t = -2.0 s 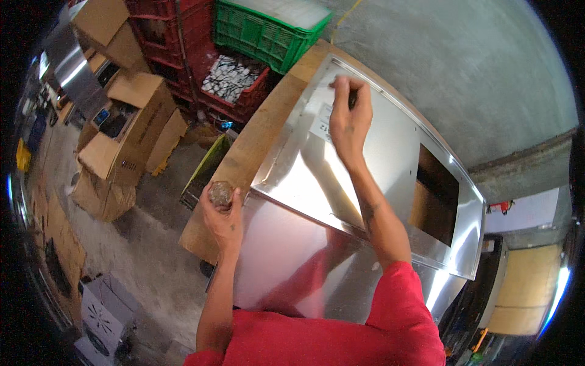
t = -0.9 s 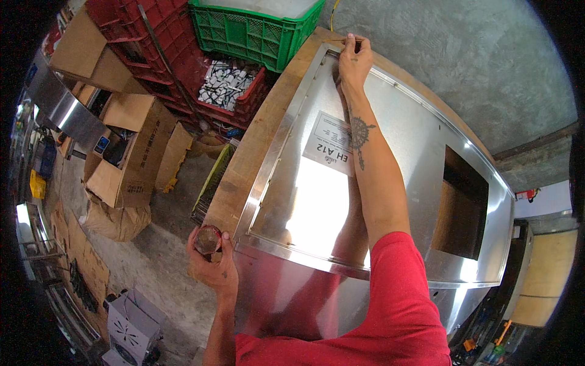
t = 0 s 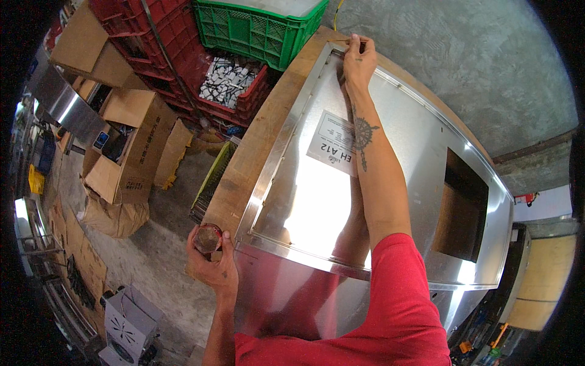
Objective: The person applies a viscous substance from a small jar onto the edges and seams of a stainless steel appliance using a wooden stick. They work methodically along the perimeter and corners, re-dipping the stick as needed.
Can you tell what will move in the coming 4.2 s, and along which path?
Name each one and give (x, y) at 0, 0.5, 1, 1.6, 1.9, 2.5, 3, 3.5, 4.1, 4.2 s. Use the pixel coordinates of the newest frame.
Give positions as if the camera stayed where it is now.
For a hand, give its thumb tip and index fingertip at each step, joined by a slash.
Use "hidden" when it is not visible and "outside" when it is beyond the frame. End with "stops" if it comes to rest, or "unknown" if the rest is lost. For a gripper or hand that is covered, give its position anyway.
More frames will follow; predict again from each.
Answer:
small glass jar of paste: (207, 239) (207, 238) (207, 238) (207, 238) (207, 238) (207, 239) (207, 239) (207, 239) (223, 229) (227, 227)
thin wooden stick: (343, 40) (343, 40) (343, 40) (343, 40) (344, 40) (343, 40) (352, 46) (354, 46) (260, 187) (226, 245)
left hand: (224, 235)/(195, 227) (224, 234)/(196, 227) (224, 235)/(195, 227) (224, 234)/(195, 226) (224, 235)/(195, 227) (224, 234)/(194, 226) (223, 234)/(194, 227) (225, 233)/(196, 227) (240, 227)/(208, 218) (242, 226)/(210, 216)
right hand: (353, 37)/(351, 40) (353, 37)/(352, 39) (353, 36)/(351, 39) (353, 37)/(352, 40) (354, 37)/(353, 40) (353, 36)/(352, 40) (363, 38)/(362, 43) (365, 41)/(364, 45) (261, 163)/(263, 158) (235, 231)/(226, 225)

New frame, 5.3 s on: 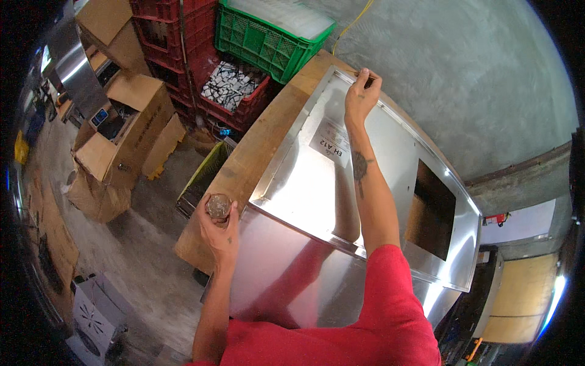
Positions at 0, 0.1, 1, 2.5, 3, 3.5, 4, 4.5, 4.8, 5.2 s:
small glass jar of paste: (218, 207) (215, 209) (209, 214) (210, 214) (209, 215) (210, 214) (210, 214) (213, 213) (213, 205) (205, 202)
thin wooden stick: (356, 74) (354, 76) (346, 71) (346, 72) (346, 71) (346, 71) (347, 71) (355, 75) (375, 99) (380, 246)
left hand: (234, 204)/(207, 195) (232, 206)/(205, 196) (225, 211)/(198, 201) (226, 210)/(198, 202) (227, 212)/(197, 203) (227, 212)/(198, 202) (227, 211)/(198, 202) (228, 210)/(201, 202) (229, 202)/(205, 192) (224, 205)/(199, 191)
right hand: (362, 69)/(360, 72) (365, 69)/(363, 72) (356, 68)/(352, 72) (355, 69)/(352, 72) (356, 69)/(352, 72) (355, 68)/(352, 72) (355, 69)/(352, 71) (366, 72)/(362, 74) (387, 98)/(380, 99) (383, 291)/(374, 286)

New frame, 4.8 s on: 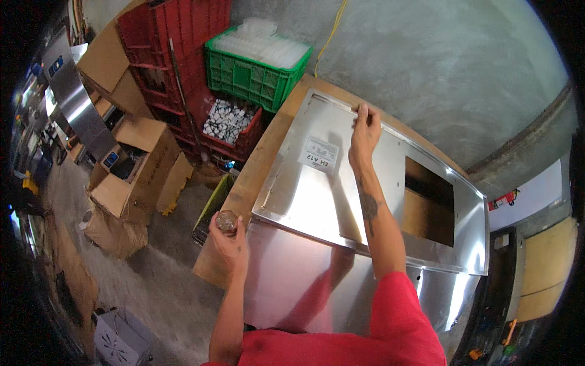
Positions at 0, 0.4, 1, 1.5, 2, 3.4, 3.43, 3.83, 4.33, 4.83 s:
small glass jar of paste: (227, 221) (220, 218) outside outside outside (464, 327) (463, 329) (462, 330) (477, 315) (481, 312)
thin wooden stick: (355, 110) (378, 238) outside outside outside (465, 325) (464, 328) (462, 328) (477, 313) (480, 308)
stainless steel cabinet with rectangular cutout: (355, 233) (355, 233) (355, 233) (355, 233) (355, 233) (355, 233) (355, 233) (355, 233) (387, 269) (453, 283)
left hand: (241, 217)/(219, 211) (236, 219)/(214, 210) outside/(317, 357) outside outside/(454, 363) (468, 323)/(462, 327) (467, 324)/(461, 329) (466, 323)/(458, 333) (479, 308)/(474, 319) (482, 305)/(478, 316)
right hand: (364, 107)/(359, 109) (387, 279)/(380, 276) outside outside outside (472, 277)/(469, 276) (472, 274)/(469, 272) (466, 257)/(467, 253) (452, 264)/(455, 263) (471, 271)/(473, 272)

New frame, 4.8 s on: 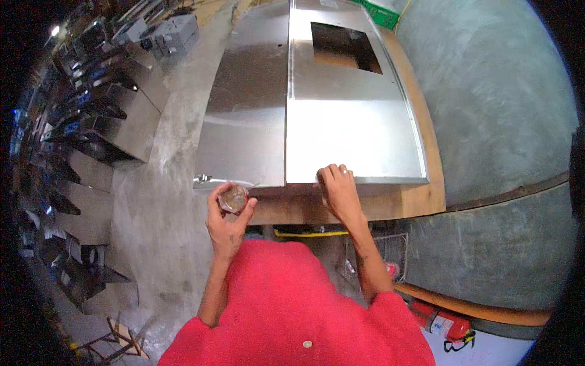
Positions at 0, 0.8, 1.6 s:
small glass jar of paste: (233, 199) (229, 188) (256, 196)
thin wooden stick: (245, 190) (242, 182) (271, 193)
stainless steel cabinet with rectangular cutout: (297, 96) (287, 128) (287, 128)
left hand: (251, 204)/(226, 185) (248, 195)/(226, 173) (273, 207)/(254, 179)
right hand: (323, 189)/(322, 176) (293, 239)/(287, 218) (308, 213)/(313, 200)

